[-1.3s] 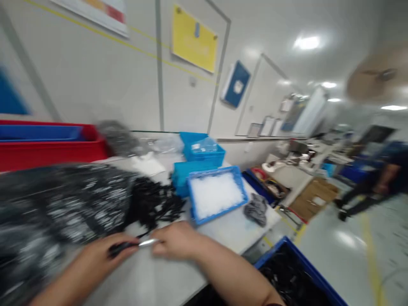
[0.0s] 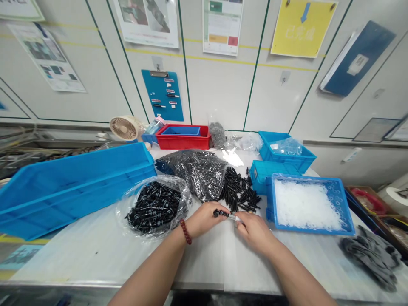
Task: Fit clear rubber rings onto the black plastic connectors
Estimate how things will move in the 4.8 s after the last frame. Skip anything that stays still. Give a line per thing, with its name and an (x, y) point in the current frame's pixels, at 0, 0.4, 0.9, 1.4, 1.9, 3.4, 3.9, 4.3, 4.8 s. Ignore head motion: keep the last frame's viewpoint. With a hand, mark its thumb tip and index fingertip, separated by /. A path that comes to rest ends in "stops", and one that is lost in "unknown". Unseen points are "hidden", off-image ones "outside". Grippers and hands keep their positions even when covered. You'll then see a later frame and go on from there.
white pen-shaped tool: (236, 218) (238, 219) (241, 219) (240, 208) (235, 210) (244, 205) (245, 209) (242, 212) (239, 219)
bunch of black plastic connectors: (219, 213) (219, 212) (221, 214) (181, 191) hidden hidden hidden hidden hidden
bunch of black plastic connectors: hidden hidden hidden hidden hidden hidden (227, 202) (225, 208) (228, 215)
left hand: (225, 216)/(230, 214) (227, 217)/(230, 215) (228, 219)/(232, 216) (188, 196)/(190, 193) (182, 195)/(185, 190) (226, 212)/(227, 214) (228, 205)/(233, 201) (230, 211)/(232, 212) (232, 219)/(235, 219)
right hand: (239, 222)/(234, 222) (238, 220)/(239, 226) (236, 219)/(242, 225) (242, 212)/(238, 208) (238, 214)/(231, 207) (244, 207)/(239, 204) (244, 210)/(244, 217) (242, 214)/(242, 219) (238, 220)/(240, 224)

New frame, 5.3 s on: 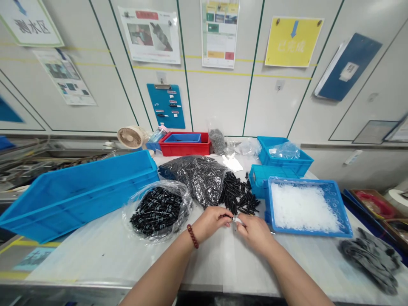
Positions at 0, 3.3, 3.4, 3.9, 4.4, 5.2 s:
white pen-shaped tool: (237, 220) (242, 212) (244, 212) (240, 218) stops
bunch of black plastic connectors: (227, 217) (222, 205) (222, 204) (225, 212) stops
left hand: (229, 218)/(234, 219) (231, 207)/(228, 208) (226, 205)/(226, 206) (229, 213)/(231, 215) (231, 219)/(233, 221) (230, 216)/(233, 220)

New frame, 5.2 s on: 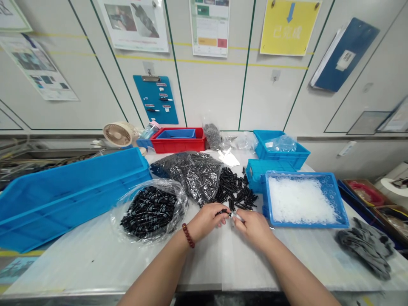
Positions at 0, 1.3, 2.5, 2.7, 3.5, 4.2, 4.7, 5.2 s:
bunch of black plastic connectors: (222, 212) (216, 210) (219, 213) (221, 213) (219, 212) (221, 214) (210, 202) (217, 202)
left hand: (227, 213)/(230, 216) (213, 211)/(215, 211) (227, 218)/(228, 218) (227, 219)/(229, 218) (225, 215)/(228, 217) (226, 216)/(230, 219) (220, 203)/(216, 205) (220, 204)/(223, 203)
right hand: (236, 217)/(237, 222) (240, 212)/(239, 214) (236, 222)/(235, 227) (234, 220)/(236, 227) (236, 220)/(235, 226) (234, 218)/(239, 226) (237, 212)/(240, 219) (240, 214)/(234, 210)

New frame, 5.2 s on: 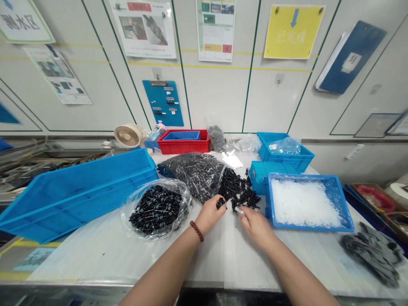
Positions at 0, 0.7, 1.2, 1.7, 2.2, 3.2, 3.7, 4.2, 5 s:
white pen-shaped tool: (240, 212) (238, 214) (239, 215) (238, 215) (237, 220) (238, 216) (243, 218) (246, 213) (244, 212)
bunch of black plastic connectors: (221, 203) (220, 204) (219, 205) (219, 206) (223, 213) (223, 209) (224, 211) (212, 198) (225, 209)
left hand: (223, 205)/(226, 204) (228, 208)/(228, 208) (229, 208)/(227, 209) (230, 212)/(229, 212) (233, 217)/(233, 218) (232, 211)/(233, 213) (233, 214)/(235, 217) (224, 200)/(222, 195) (223, 211)/(229, 211)
right hand: (243, 215)/(237, 211) (243, 217)/(238, 220) (243, 218)/(238, 220) (241, 219)/(236, 221) (240, 222)/(235, 225) (241, 219)/(237, 223) (237, 218)/(242, 226) (245, 213)/(244, 218) (244, 213)/(243, 217)

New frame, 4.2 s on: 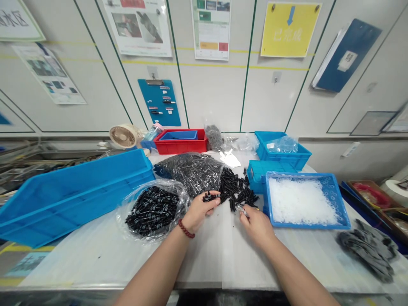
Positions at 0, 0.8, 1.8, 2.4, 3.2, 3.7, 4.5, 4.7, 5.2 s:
white pen-shaped tool: (244, 212) (242, 211) (238, 210) (238, 210) (238, 213) (237, 213) (240, 219) (240, 217) (235, 215)
bunch of black plastic connectors: (210, 198) (223, 209) (217, 203) (216, 204) (216, 202) (217, 203) (223, 213) (221, 210) (219, 206)
left hand: (222, 200)/(220, 195) (221, 211)/(227, 210) (225, 204)/(223, 203) (227, 205)/(225, 206) (226, 205)/(225, 204) (227, 205)/(226, 205) (231, 215)/(235, 215) (229, 213)/(233, 211) (228, 209)/(230, 210)
right hand: (243, 212)/(242, 217) (242, 212)/(241, 216) (242, 215)/(240, 219) (242, 215)/(239, 219) (241, 216)/(240, 220) (240, 217)/(239, 222) (235, 217)/(241, 226) (239, 218)/(240, 224) (240, 220)/(231, 218)

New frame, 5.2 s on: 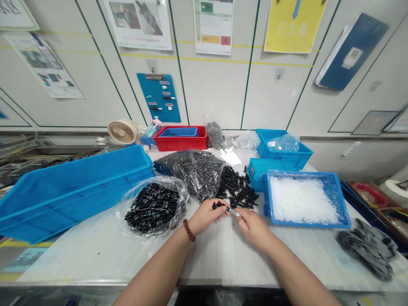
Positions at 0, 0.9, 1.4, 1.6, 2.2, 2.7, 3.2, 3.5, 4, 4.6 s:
white pen-shaped tool: (235, 213) (240, 217) (240, 216) (241, 217) (239, 208) (234, 214) (234, 219) (244, 208) (244, 207) (240, 213)
left hand: (228, 208)/(230, 209) (230, 211)/(233, 212) (232, 211)/(234, 212) (231, 212)/(235, 213) (222, 196)/(219, 200) (232, 207)/(226, 211) (235, 214)/(226, 215) (225, 203)/(225, 202) (227, 206)/(231, 205) (228, 209)/(232, 211)
right hand: (239, 219)/(231, 217) (235, 215)/(242, 225) (235, 215)/(240, 224) (234, 215)/(241, 224) (241, 210)/(236, 206) (236, 218)/(233, 219) (231, 216)/(237, 222) (241, 207)/(242, 211) (243, 209)/(241, 213) (241, 214)/(241, 219)

